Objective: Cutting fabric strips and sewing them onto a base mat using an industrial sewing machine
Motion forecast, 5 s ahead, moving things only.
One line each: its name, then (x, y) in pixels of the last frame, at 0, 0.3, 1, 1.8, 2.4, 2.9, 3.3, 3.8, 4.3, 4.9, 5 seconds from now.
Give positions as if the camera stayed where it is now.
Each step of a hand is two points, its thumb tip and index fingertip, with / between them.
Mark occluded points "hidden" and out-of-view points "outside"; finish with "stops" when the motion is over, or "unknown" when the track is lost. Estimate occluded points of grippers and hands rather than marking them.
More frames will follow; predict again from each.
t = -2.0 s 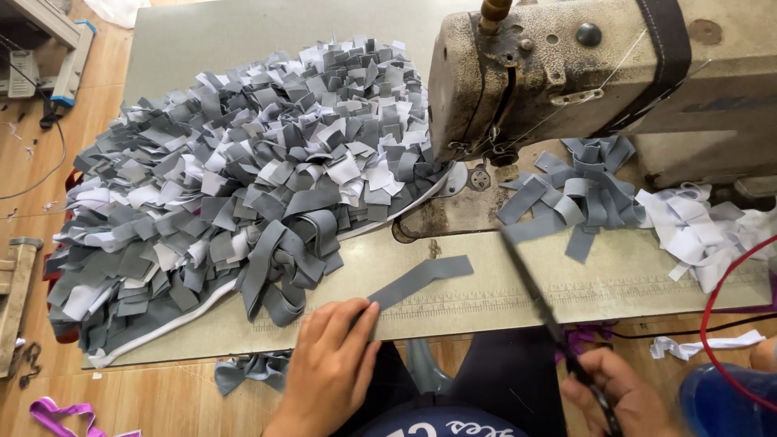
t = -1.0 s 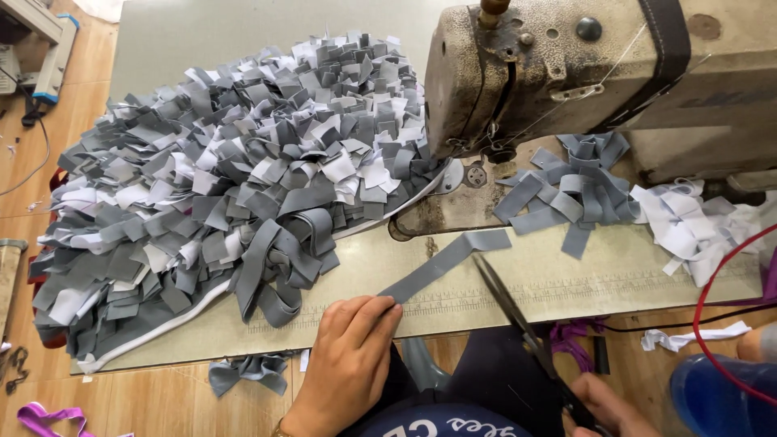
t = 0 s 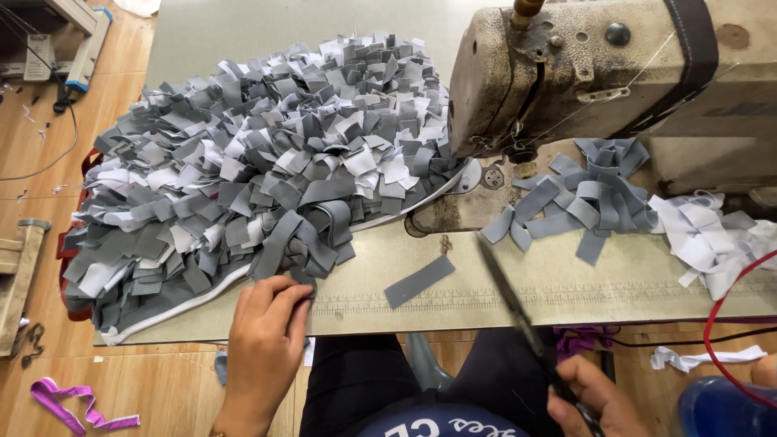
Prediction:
large black scissors: (529, 333) (494, 336) (605, 293) (592, 308) (590, 310) (524, 332) (533, 321) (538, 341) (558, 341) (547, 343) (546, 344)
grey fabric strip: (419, 282) (431, 266) (519, 196) stops
long grey fabric strip: hidden hidden (330, 227) (446, 273) (409, 279) (383, 282) (386, 287) (416, 290) (413, 286) (408, 289) (408, 291)
left hand: (304, 301)/(306, 288) (313, 281)/(302, 279) (328, 213)/(307, 228) (434, 280)/(453, 256) (399, 260)/(392, 247) (448, 306)/(447, 281) (474, 277)/(459, 268) (475, 325)/(474, 290) (389, 301)/(400, 288) (476, 333)/(480, 296) (477, 336)/(482, 304)
right hand: (546, 404)/(548, 392) (537, 410)/(541, 397) (619, 356)/(622, 351) (611, 381)/(623, 363) (608, 379)/(619, 363) (551, 411)/(561, 395) (559, 404)/(571, 382) (567, 417)/(578, 406) (584, 424)/(593, 409) (571, 428)/(580, 418) (568, 427)/(580, 418)

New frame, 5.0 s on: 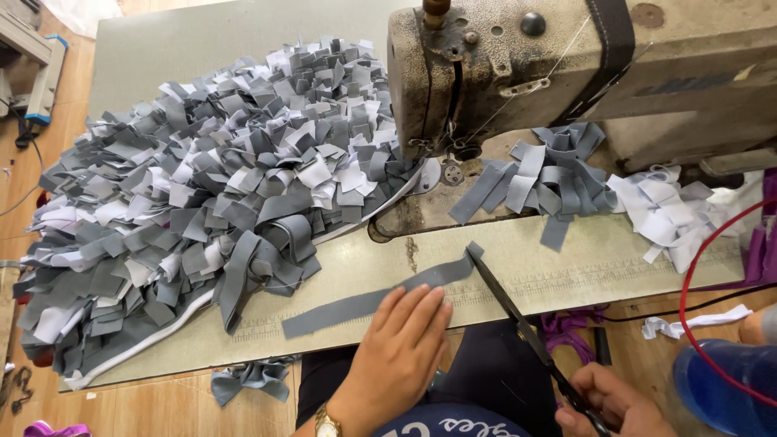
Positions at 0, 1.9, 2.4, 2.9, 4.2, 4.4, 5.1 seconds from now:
large black scissors: (528, 334) hidden hidden (529, 342) (541, 334) (543, 335) (550, 338)
long grey fabric strip: (382, 297) (404, 290) (396, 275) (397, 284) (394, 286) (398, 286) (422, 277)
left hand: (448, 339)/(451, 305) (398, 322)/(404, 289) (405, 322)/(410, 290) (415, 325)/(415, 288) (421, 335)/(407, 292) (427, 334)/(410, 284) (354, 322)/(351, 297)

